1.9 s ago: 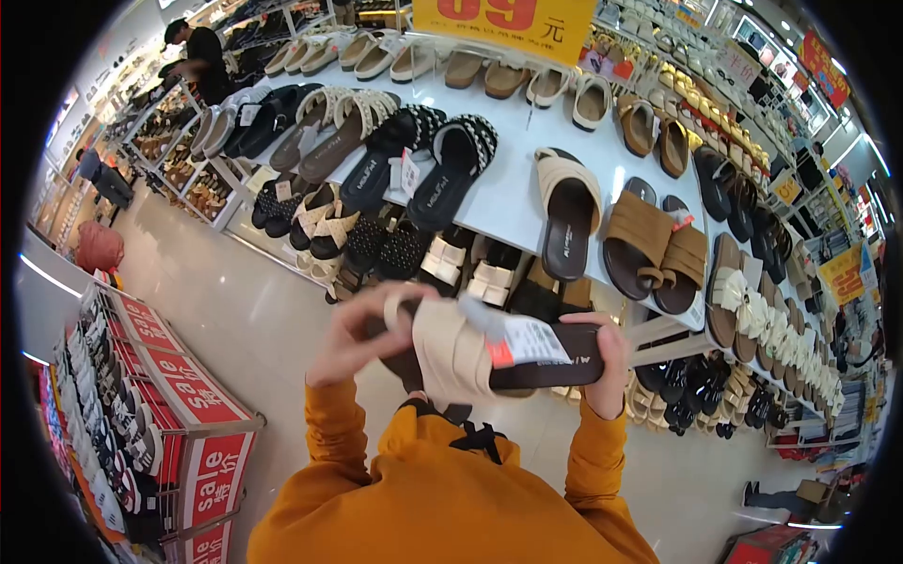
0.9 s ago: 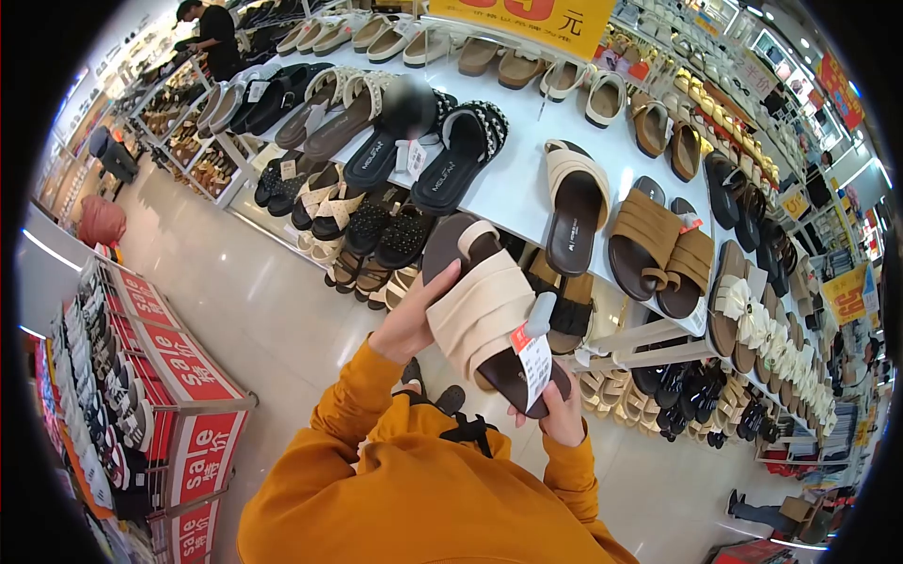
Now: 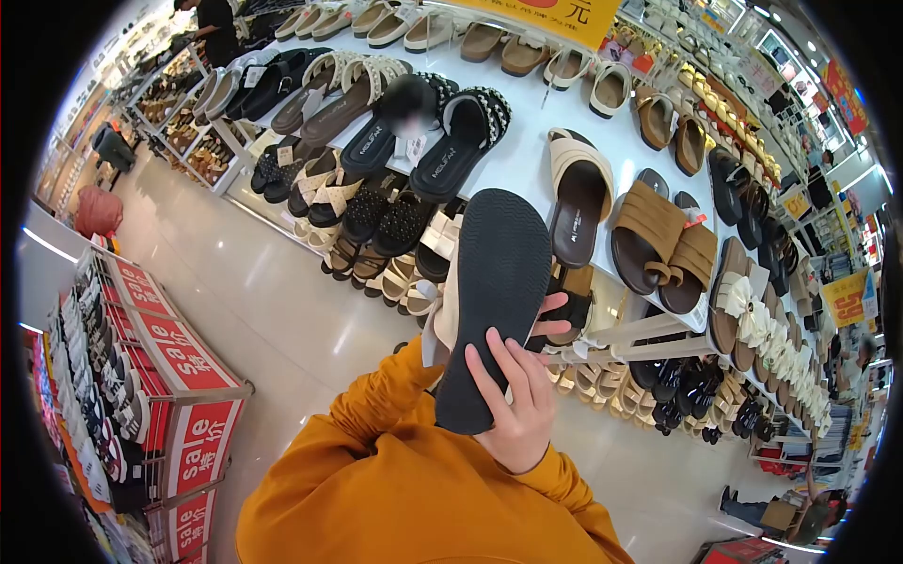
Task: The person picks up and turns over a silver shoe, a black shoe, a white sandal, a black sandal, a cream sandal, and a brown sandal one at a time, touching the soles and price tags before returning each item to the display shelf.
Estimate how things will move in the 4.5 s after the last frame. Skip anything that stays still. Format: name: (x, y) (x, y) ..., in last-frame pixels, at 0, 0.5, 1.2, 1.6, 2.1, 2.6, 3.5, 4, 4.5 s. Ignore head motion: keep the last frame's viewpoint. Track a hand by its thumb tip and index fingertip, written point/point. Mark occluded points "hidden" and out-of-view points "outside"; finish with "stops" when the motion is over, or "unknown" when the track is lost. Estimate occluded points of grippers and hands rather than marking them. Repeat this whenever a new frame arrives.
cream toe-loop sandal with price tag: (491, 307) (526, 256) (516, 266) (485, 274) (514, 257) (535, 268) (526, 265) (512, 252) (507, 202)
left hand: (465, 255)/(543, 270) (499, 275)/(469, 208) (466, 247)/(490, 218) (511, 248)/(560, 234) (485, 243)/(480, 222) (498, 247)/(510, 237) (501, 263)/(505, 235) (497, 312)/(480, 256) (488, 303)/(467, 216)
right hand: (472, 392)/(473, 352) (576, 345)/(570, 315) (504, 368)/(550, 318) (461, 387)/(458, 371) (523, 371)/(570, 332) (529, 361)/(588, 302) (508, 347)/(541, 305) (506, 319)/(512, 302) (518, 274)/(566, 249)

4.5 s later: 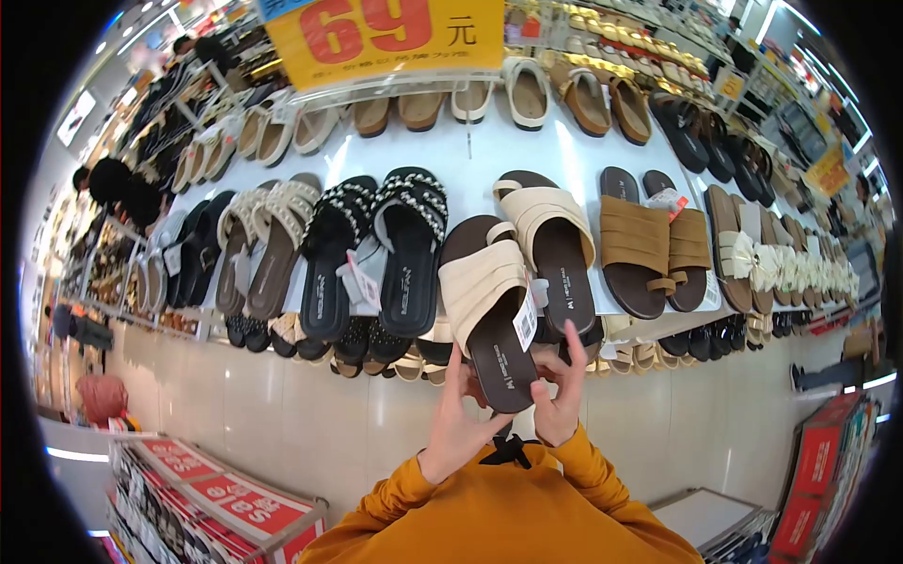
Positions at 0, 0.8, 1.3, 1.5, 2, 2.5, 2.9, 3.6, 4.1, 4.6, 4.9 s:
cream toe-loop sandal with price tag: (488, 307) (493, 249) (488, 243) stops
brown toe-loop sandal: (634, 241) (634, 241) (634, 241) (634, 241) (640, 239) (692, 351) (667, 333) (644, 374) (627, 380) (608, 376) (599, 368)
left hand: (514, 407)/(454, 337) (498, 344)/(463, 281) (532, 371)/(530, 341) (643, 347)/(644, 317) (687, 276)/(669, 259) (697, 423)/(704, 382) (625, 379)/(616, 338) (644, 388)/(638, 338) (610, 318)/(671, 305) (588, 311)/(658, 295) (571, 304)/(641, 285)
right hand: (533, 384)/(566, 323) (544, 332)/(561, 307) (616, 359)/(621, 326) (670, 362)/(668, 334) (693, 384)/(686, 367) (766, 341)/(722, 306) (749, 327)/(738, 303) (719, 355)/(688, 355) (656, 445)/(654, 440) (638, 454)/(630, 463) (627, 454)/(637, 454)

